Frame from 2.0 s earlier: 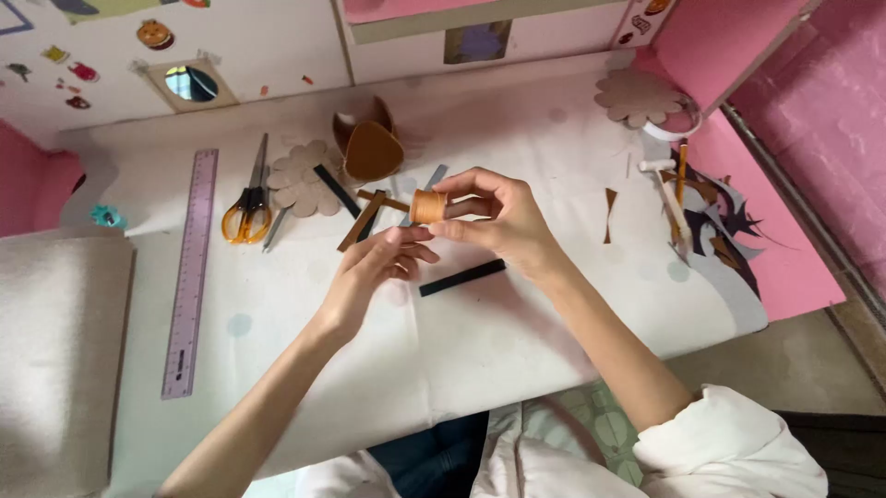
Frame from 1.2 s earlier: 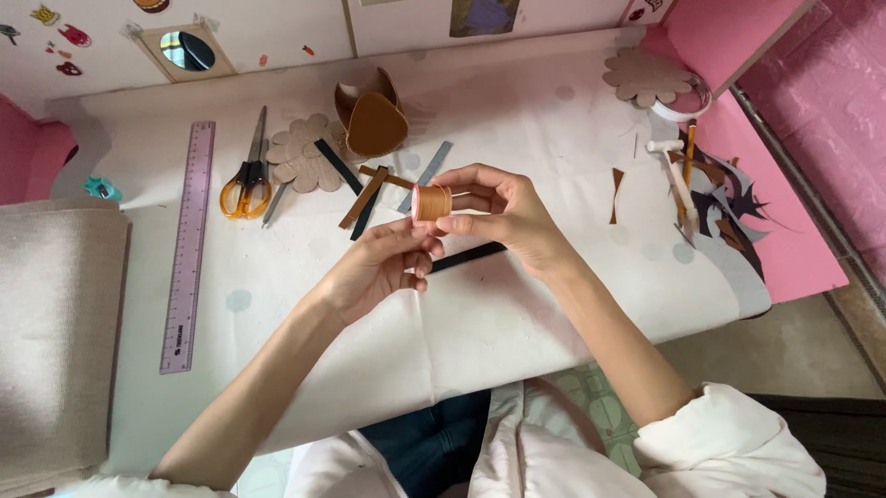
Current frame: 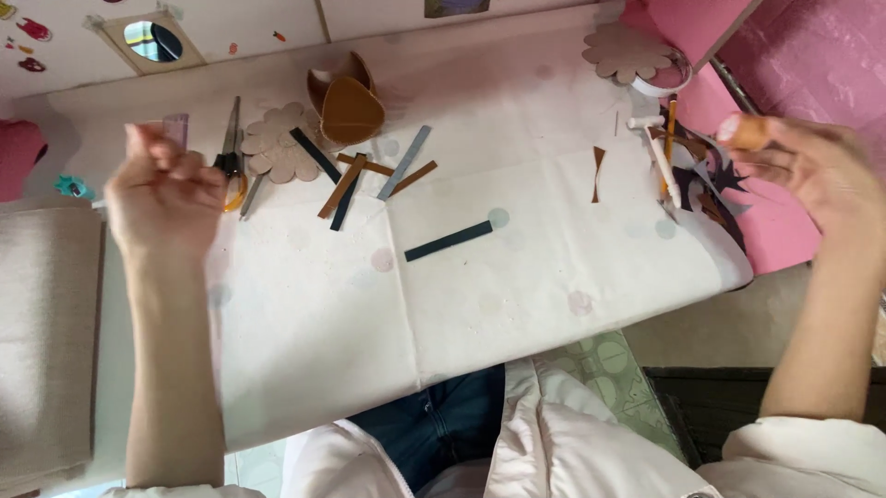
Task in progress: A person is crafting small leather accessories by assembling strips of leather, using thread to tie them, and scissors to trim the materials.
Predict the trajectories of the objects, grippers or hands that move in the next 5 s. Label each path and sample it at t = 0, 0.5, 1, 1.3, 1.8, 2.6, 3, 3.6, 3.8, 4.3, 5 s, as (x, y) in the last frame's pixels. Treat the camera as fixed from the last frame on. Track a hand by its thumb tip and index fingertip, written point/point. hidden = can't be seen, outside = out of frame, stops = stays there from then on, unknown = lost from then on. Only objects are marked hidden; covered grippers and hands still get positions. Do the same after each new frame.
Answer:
orange thread spool: (743, 133) (721, 108) (609, 100) (622, 89) stops
length of orange thread: hidden hidden (486, 187) hidden hidden hidden hidden hidden hidden hidden (565, 210)
left hand: (142, 130)/(150, 139) (58, 147)/(70, 158) (151, 134)/(164, 145) (372, 181)/(378, 182) (470, 181)/(475, 183) (613, 106)/(620, 118) (582, 117)/(598, 114) (540, 134)/(552, 134) (484, 162)/(495, 158) (414, 167)/(421, 158) (422, 181)/(427, 171)
right hand: (765, 131)/(747, 120) (722, 93)/(717, 94) (598, 90)/(619, 90) (504, 121)/(476, 116) (485, 160)/(485, 188) (814, 154)/(812, 158) (777, 150)/(784, 164) (608, 141)/(603, 138) (514, 139)/(512, 135) (431, 147)/(430, 146) (430, 166)/(430, 165)

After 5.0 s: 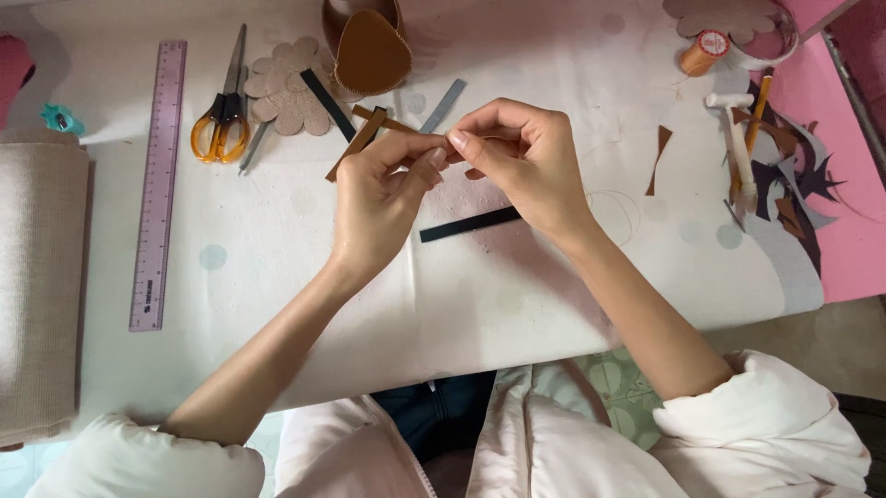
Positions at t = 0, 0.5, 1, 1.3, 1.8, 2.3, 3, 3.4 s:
orange thread spool: (703, 53) (703, 53) (703, 53) (703, 53) (703, 53) hidden hidden (683, 71)
length of orange thread: (609, 210) (609, 214) (605, 216) (567, 178) (512, 122) (466, 76) (399, 80) (368, 97)
left hand: (440, 154)/(447, 142) (441, 155)/(449, 141) (438, 155)/(450, 148) (456, 184)/(468, 179) (347, 101)/(366, 97) (304, 86)/(299, 91) (215, 86)/(216, 112) (225, 53)/(239, 79)
right hand: (451, 137)/(451, 136) (449, 137)/(449, 136) (443, 136)/(443, 137) (503, 90)/(504, 93) (801, 17)/(797, 17) (644, 81)/(633, 72) (641, 61)/(636, 61) (645, 74)/(651, 60)

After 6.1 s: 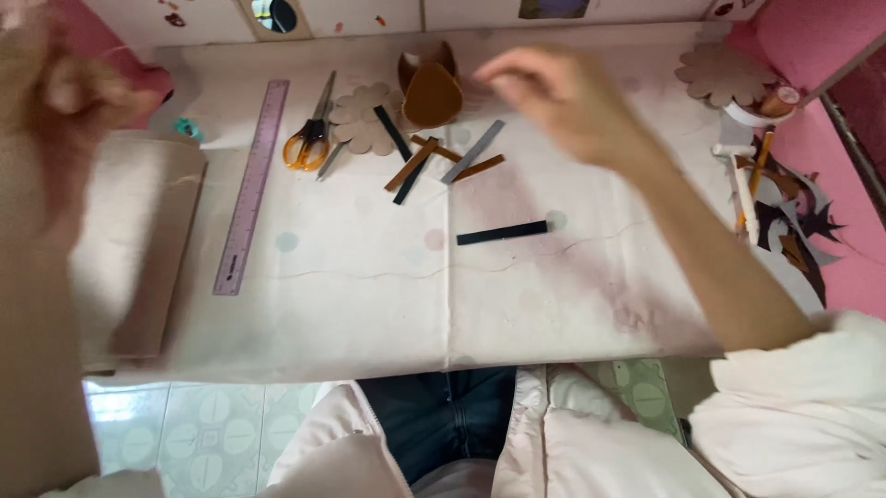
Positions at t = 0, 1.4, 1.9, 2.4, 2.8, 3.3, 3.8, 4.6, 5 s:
orange thread spool: (779, 102) (779, 102) (779, 102) (779, 102) (779, 102) (781, 96) (870, 57) outside outside
orange-handled scissors: (314, 130) (314, 130) (314, 130) (314, 130) (312, 131) (251, 99) (499, 137) (677, 219) (694, 214)
length of orange thread: (464, 266) (328, 118) (410, 141) (486, 163) stops
right hand: (501, 84)/(480, 81) (603, 143)/(609, 171) (657, 110)/(657, 138) (673, 116)/(689, 119) (807, 63)/(809, 51) (747, 93)/(767, 93) (822, 54)/(843, 60) (747, 127)/(799, 126) (797, 122)/(825, 123)

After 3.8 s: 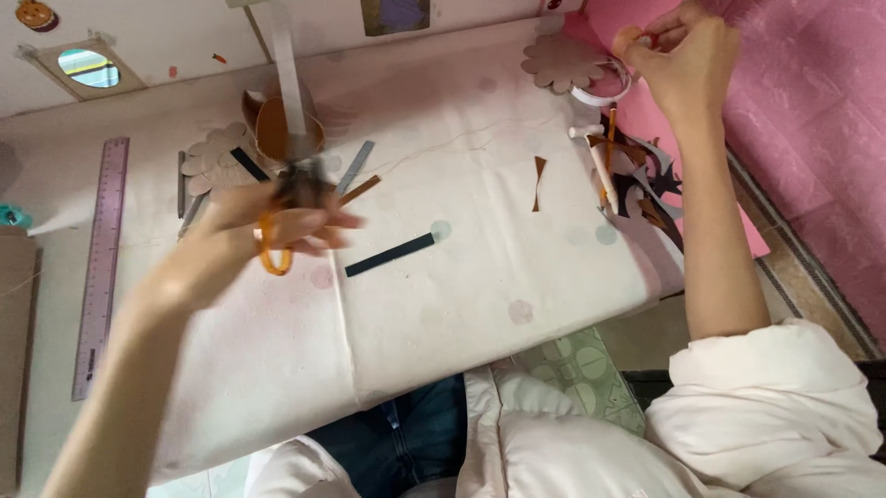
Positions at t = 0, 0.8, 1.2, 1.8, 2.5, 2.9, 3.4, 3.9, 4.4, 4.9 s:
orange thread spool: (630, 43) (568, 117) (587, 110) (521, 129) (534, 159) (565, 192) (581, 181) (607, 179) (609, 192) (614, 96)
orange-handled scissors: (298, 180) (524, 213) (532, 208) (493, 212) (483, 224) (498, 244) (508, 262) (520, 258) (539, 251) (506, 236)
left hand: (316, 219)/(344, 208) (539, 234)/(542, 253) (532, 226)/(551, 259) (516, 226)/(510, 247) (495, 229)/(502, 265) (503, 248)/(512, 287) (511, 276)/(522, 315) (524, 273)/(528, 311) (534, 265)/(545, 304) (509, 253)/(528, 285)
right hand: (627, 35)/(644, 38) (562, 116)/(601, 109) (598, 106)/(622, 102) (531, 130)/(537, 132) (531, 174)/(528, 145) (558, 190)/(559, 132) (576, 171)/(566, 181) (604, 164)/(587, 176) (607, 175)/(611, 173) (622, 92)/(619, 86)

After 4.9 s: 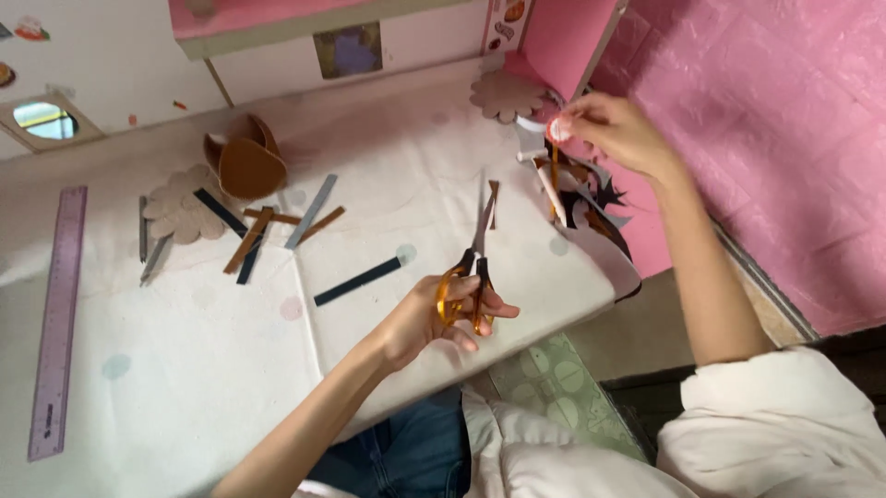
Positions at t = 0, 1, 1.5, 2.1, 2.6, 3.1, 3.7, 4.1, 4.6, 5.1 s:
orange thread spool: (559, 129) (559, 102) stops
orange-handled scissors: (473, 260) (409, 255) (419, 255) (372, 252) outside outside outside stops
length of orange thread: (302, 232) (302, 232) (302, 232) (302, 232) (302, 232) (341, 234) (278, 203) (278, 176) (290, 218) (281, 225)
left hand: (478, 276)/(499, 306) (405, 288)/(437, 310) (421, 275)/(450, 313) (385, 281)/(394, 283) outside outside (301, 213)/(304, 206) (264, 212)/(301, 211) (293, 235)/(301, 230) (276, 228)/(292, 241)

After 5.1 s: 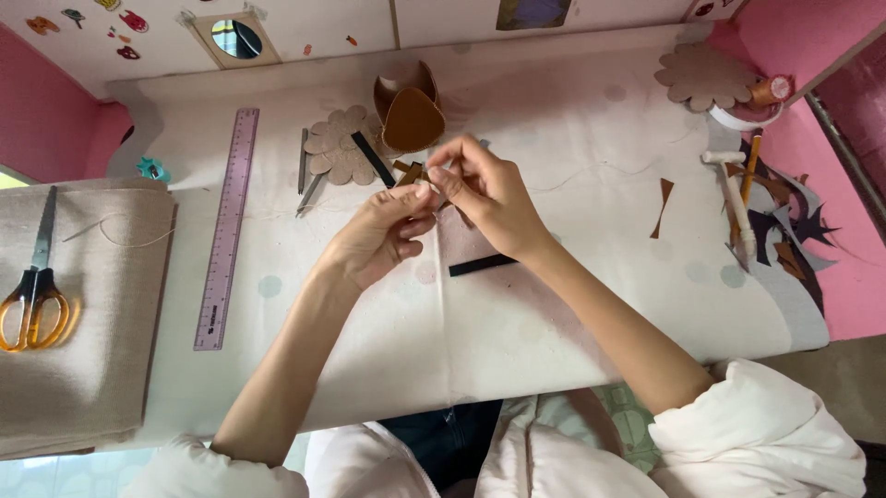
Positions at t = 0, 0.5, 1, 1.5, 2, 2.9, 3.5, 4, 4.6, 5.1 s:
length of orange thread: (431, 183) (425, 181) (420, 185) (423, 173) (422, 175) (424, 176) (419, 173) (428, 173) (423, 173) (411, 174)
left hand: (426, 185)/(437, 201) (421, 176)/(425, 174) (404, 165)/(425, 192) (419, 183)/(425, 190) (414, 175)/(414, 180) (413, 172)/(423, 178) (410, 170)/(413, 172) (427, 183)/(425, 161) (407, 169)/(412, 169) (383, 162)/(394, 171)
right hand: (428, 172)/(429, 167) (428, 191)/(429, 197) (424, 189)/(426, 191) (430, 175)/(429, 176) (424, 176)/(429, 183) (435, 170)/(434, 179) (434, 172)/(437, 180) (435, 172)/(439, 180) (434, 172)/(440, 183) (429, 181)/(432, 193)

